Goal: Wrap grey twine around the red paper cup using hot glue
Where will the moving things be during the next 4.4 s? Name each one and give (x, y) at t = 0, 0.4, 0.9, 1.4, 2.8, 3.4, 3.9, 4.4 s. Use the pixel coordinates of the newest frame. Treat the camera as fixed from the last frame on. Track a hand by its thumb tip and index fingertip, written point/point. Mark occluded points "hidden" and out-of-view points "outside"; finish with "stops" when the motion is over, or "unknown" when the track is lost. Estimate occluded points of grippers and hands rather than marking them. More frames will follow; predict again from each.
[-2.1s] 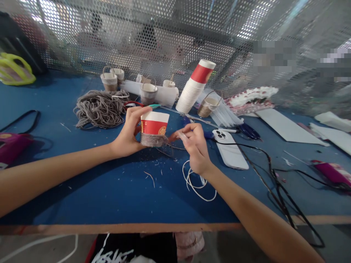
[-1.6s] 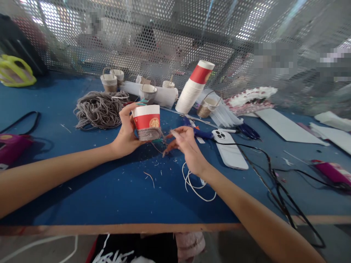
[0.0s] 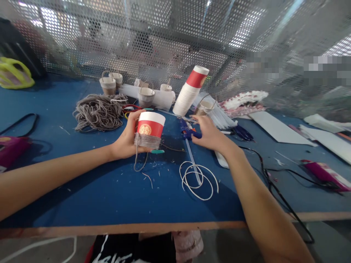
blue hot glue gun: (188, 131) (188, 131) (198, 119) (192, 129) (186, 134) (188, 134) (190, 133) (191, 132)
grey twine strand: (138, 158) (139, 154) (137, 152) (140, 151) (140, 152) (139, 152) (138, 151) (137, 150)
left hand: (154, 154)/(146, 111) (154, 148)/(151, 116) (155, 145)/(146, 110) (152, 141)/(144, 109) (150, 142)/(149, 109) (152, 143)/(146, 110) stops
right hand: (190, 137)/(187, 116) (193, 139)/(192, 130) (197, 125)/(197, 131) (175, 136)/(183, 144) (174, 142)/(182, 148) (174, 142)/(184, 151) (174, 141)/(188, 152) (177, 141)/(188, 150)

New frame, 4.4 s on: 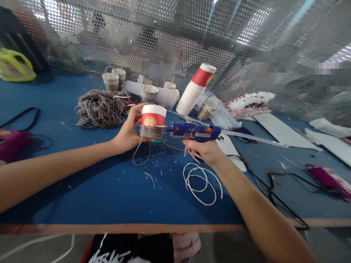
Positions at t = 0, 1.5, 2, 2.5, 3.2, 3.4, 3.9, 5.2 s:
red paper cup wrapped with twine: (153, 122) (150, 117) (148, 116) (148, 115) (151, 119) (151, 119) (148, 116) (147, 121)
blue hot glue gun: (196, 132) (199, 130) (200, 130) (200, 130) (200, 132) (200, 132) (201, 130) (176, 131)
grey twine strand: (139, 149) (136, 151) (135, 151) (134, 151) (136, 151) (135, 151) (135, 151) (149, 146)
left hand: (156, 143)/(147, 106) (154, 139)/(143, 102) (152, 139)/(141, 102) (153, 137)/(140, 100) (154, 141)/(144, 103) (154, 140)/(144, 103) (154, 137)/(142, 99) (148, 130)/(146, 100)
right hand: (181, 141)/(192, 151) (183, 140)/(192, 147) (185, 140)/(195, 150) (186, 141)/(196, 151) (185, 142)/(196, 153) (185, 142)/(196, 154) (186, 142)/(196, 152) (158, 139)/(171, 140)

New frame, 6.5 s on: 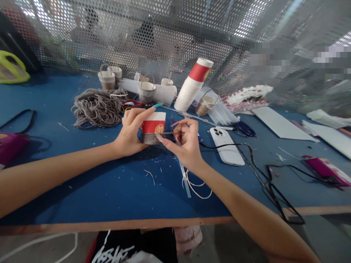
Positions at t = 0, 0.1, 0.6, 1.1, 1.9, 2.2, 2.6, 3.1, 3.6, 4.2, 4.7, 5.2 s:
left hand: (159, 139)/(155, 107) (159, 140)/(154, 107) (159, 141)/(154, 108) (159, 141)/(153, 107) (160, 142)/(153, 108) (159, 146)/(152, 106) (158, 147)/(152, 105) (156, 149)/(152, 106) (154, 151)/(149, 105) (153, 151)/(147, 105) (152, 153)/(146, 104) (150, 153)/(145, 105)
right hand: (158, 138)/(180, 127) (159, 138)/(180, 127) (159, 137)/(180, 126) (160, 136)/(179, 126) (163, 136)/(181, 125) (165, 136)/(183, 125) (165, 136)/(184, 125) (166, 137)/(182, 126) (167, 136)/(182, 126) (168, 135)/(182, 126) (168, 133)/(181, 126) (171, 133)/(178, 128)

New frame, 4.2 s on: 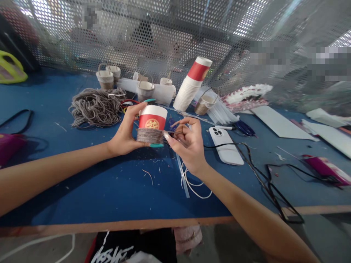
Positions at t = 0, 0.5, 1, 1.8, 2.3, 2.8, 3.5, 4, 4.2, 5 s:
red paper cup wrapped with twine: (152, 124) (151, 124) (152, 124) (151, 125) (150, 126) (149, 125) (146, 124) (145, 121) (144, 119) (142, 118)
grey twine strand: (168, 132) (167, 132) (166, 133) (166, 135) (162, 137) (162, 136) (159, 137) (157, 137) (157, 135) (154, 134)
left hand: (151, 151)/(145, 104) (150, 152)/(143, 104) (148, 153)/(143, 104) (148, 152)/(147, 103) (140, 145)/(151, 107) (140, 143)/(151, 106) (140, 133)/(151, 112) (132, 130)/(145, 123) (131, 130)/(144, 117) (129, 123)/(148, 117)
right hand: (165, 135)/(180, 125) (166, 133)/(179, 126) (168, 133)/(176, 127) (166, 138)/(176, 129) (164, 150)/(159, 132) (164, 149)/(160, 134) (164, 149)/(157, 134) (164, 150)/(156, 134) (164, 149)/(157, 133) (162, 149)/(151, 133)

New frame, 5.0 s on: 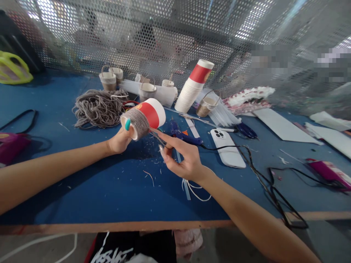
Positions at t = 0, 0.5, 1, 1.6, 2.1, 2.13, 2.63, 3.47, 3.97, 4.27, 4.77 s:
red paper cup wrapped with twine: (144, 119) (141, 114) (155, 127) (159, 130) (158, 132) (158, 132) (158, 132) (149, 119) (128, 98) (135, 105) (146, 118)
grey twine strand: (156, 136) (149, 133) (165, 146) (169, 147) (168, 148) (168, 148) (167, 148) (162, 144) (148, 134) (150, 139) (153, 150)
left hand: (131, 124)/(149, 118) (128, 116)/(151, 118) (149, 139)/(162, 121) (155, 152)/(153, 113) (153, 149)/(152, 125) (153, 149)/(153, 125) (153, 149)/(155, 131) (152, 132)/(147, 105) (138, 121)/(114, 96) unknown
right hand: (164, 150)/(153, 135) (163, 153)/(152, 145) (155, 156)/(168, 120) (165, 149)/(170, 114) (161, 152)/(165, 116) (161, 152)/(165, 116) (160, 153)/(164, 119) (163, 158)/(157, 139) (205, 115)/(202, 109) (186, 138)/(184, 123) (186, 138)/(185, 130)

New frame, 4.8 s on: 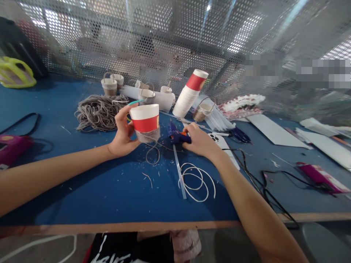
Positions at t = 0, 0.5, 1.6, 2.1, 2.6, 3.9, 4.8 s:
red paper cup wrapped with twine: (146, 123) (147, 121) (152, 125) (153, 126) (151, 124) (149, 121) (148, 121)
blue hot glue gun: (179, 137) (193, 119) (181, 135) (181, 135) (183, 134) (185, 132) (186, 132)
left hand: (151, 145)/(131, 107) (149, 135)/(141, 106) (149, 141)/(146, 111) (149, 140)/(148, 111) (149, 141)/(146, 109) (146, 141)/(140, 107) (146, 141)/(140, 106)
right hand: (184, 142)/(182, 134) (188, 121)/(184, 130) (171, 141)/(180, 150) (172, 143)/(182, 152) (173, 141)/(185, 154) (177, 142)/(185, 148) (176, 143)/(183, 150)

